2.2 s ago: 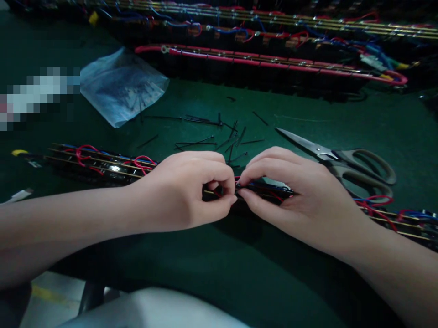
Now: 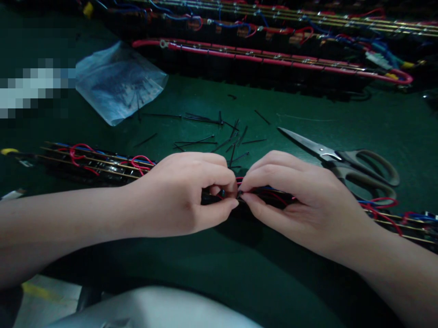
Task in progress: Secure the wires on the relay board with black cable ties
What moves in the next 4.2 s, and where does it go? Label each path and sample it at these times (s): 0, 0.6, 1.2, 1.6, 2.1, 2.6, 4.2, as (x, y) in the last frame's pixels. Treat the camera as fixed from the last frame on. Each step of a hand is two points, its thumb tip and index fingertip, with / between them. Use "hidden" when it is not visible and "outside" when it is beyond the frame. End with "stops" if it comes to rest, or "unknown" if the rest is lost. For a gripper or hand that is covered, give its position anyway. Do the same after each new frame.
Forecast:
black cable tie: (239, 194) (238, 196) (244, 193) (247, 192) (248, 188) (246, 188) (229, 193)
left hand: (231, 197)/(223, 203) (230, 198)/(222, 204) (234, 199)/(234, 196) (229, 196)/(228, 206) (227, 195)/(224, 204) (229, 194)/(234, 203) (232, 241)/(234, 224)
right hand: (247, 190)/(241, 195) (246, 193)/(238, 199) (248, 201)/(250, 208) (255, 196)/(258, 202) (260, 177)/(269, 198) (233, 192)/(268, 200) (344, 168)/(356, 165)

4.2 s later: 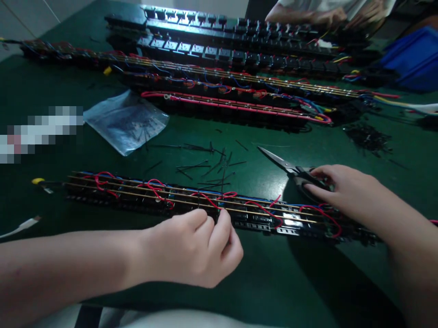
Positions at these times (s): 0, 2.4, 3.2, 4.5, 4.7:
scissors with gray-black handles: (300, 173) (308, 206) (293, 264) (294, 220) (272, 209)
black cable tie: (222, 204) (222, 215) (217, 216) hidden hidden
left hand: (228, 240)/(228, 228) (223, 241)/(217, 231) (219, 241)/(213, 234) (205, 183)/(204, 187) (205, 174)/(201, 176)
right hand: (302, 180)/(309, 178) (290, 227)/(306, 223) (282, 268)/(300, 282) (280, 243)/(295, 224) (264, 238)/(284, 214)

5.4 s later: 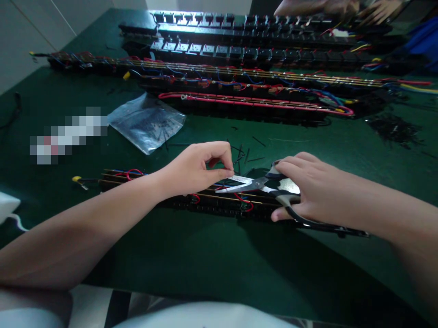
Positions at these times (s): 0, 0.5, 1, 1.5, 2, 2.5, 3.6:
scissors with gray-black handles: (267, 185) (258, 183) (246, 184) (317, 153) (311, 158) stops
long black relay board with wires: (291, 202) (291, 202) (291, 202) (291, 202) (304, 212) (251, 203) (247, 173)
left hand: (231, 172)/(227, 174) (231, 171)/(226, 173) (231, 166)/(225, 167) (213, 163)/(226, 155) (234, 207)/(233, 189) (217, 202)/(206, 191) (239, 177)/(246, 171)
right hand: (267, 215)/(274, 184) (260, 214)/(265, 184) (247, 205)/(259, 183) (315, 164)/(336, 165) (312, 183)/(308, 166) (267, 202)/(275, 194) unknown

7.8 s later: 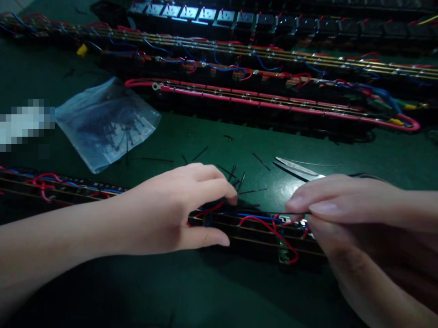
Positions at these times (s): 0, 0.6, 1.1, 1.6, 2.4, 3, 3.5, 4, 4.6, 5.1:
black cable tie: (291, 213) (263, 231) (244, 243) (255, 225) (251, 221) (248, 223) (249, 229) (251, 224) (254, 213) (254, 209)
left hand: (225, 229)/(233, 204) (216, 226)/(223, 214) (225, 226)/(216, 220) (246, 224)/(240, 219) (243, 218)/(243, 218) (242, 218)/(240, 215) (241, 217)/(239, 216) (241, 215)/(239, 213) (230, 199)/(246, 209) (241, 201)/(255, 209)

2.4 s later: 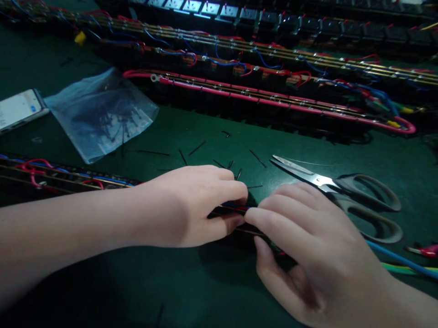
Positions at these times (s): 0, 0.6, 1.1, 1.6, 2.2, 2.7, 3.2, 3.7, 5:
black cable tie: (244, 215) (241, 217) (242, 223) (244, 218) (247, 206) (248, 203) (246, 208) (247, 209) hidden
left hand: (236, 213)/(236, 213) (235, 212)/(234, 210) (235, 211)/(233, 211) (235, 209)/(233, 208) (224, 193)/(239, 204) (235, 195)/(248, 202) (232, 204)/(246, 207) (235, 205)/(242, 211) (236, 208)/(243, 211)
right hand: (264, 234)/(247, 229) (255, 234)/(244, 231) (253, 233)/(242, 241) (258, 221)/(242, 224) (261, 215)/(249, 213) (257, 215)/(247, 221) (257, 217)/(247, 225) (258, 220)/(249, 228) (255, 224)/(252, 235)

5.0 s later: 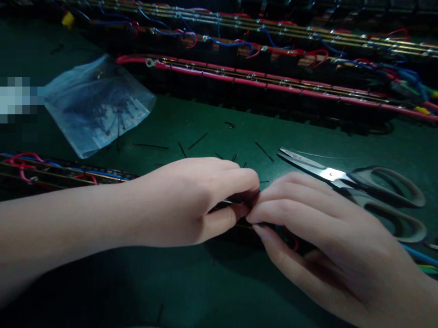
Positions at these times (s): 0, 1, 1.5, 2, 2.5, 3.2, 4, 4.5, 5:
left hand: (239, 205)/(247, 208) (240, 203)/(244, 209) (239, 193)/(242, 209) (237, 195)/(243, 209) (242, 200)/(244, 209) stops
right hand: (261, 223)/(257, 235) (261, 225)/(265, 242) (261, 225)/(266, 243) (259, 225)/(265, 243) (260, 227)/(266, 243) (257, 226)/(273, 247) (257, 223)/(270, 244) (259, 226)/(269, 246) (257, 225)/(264, 244)

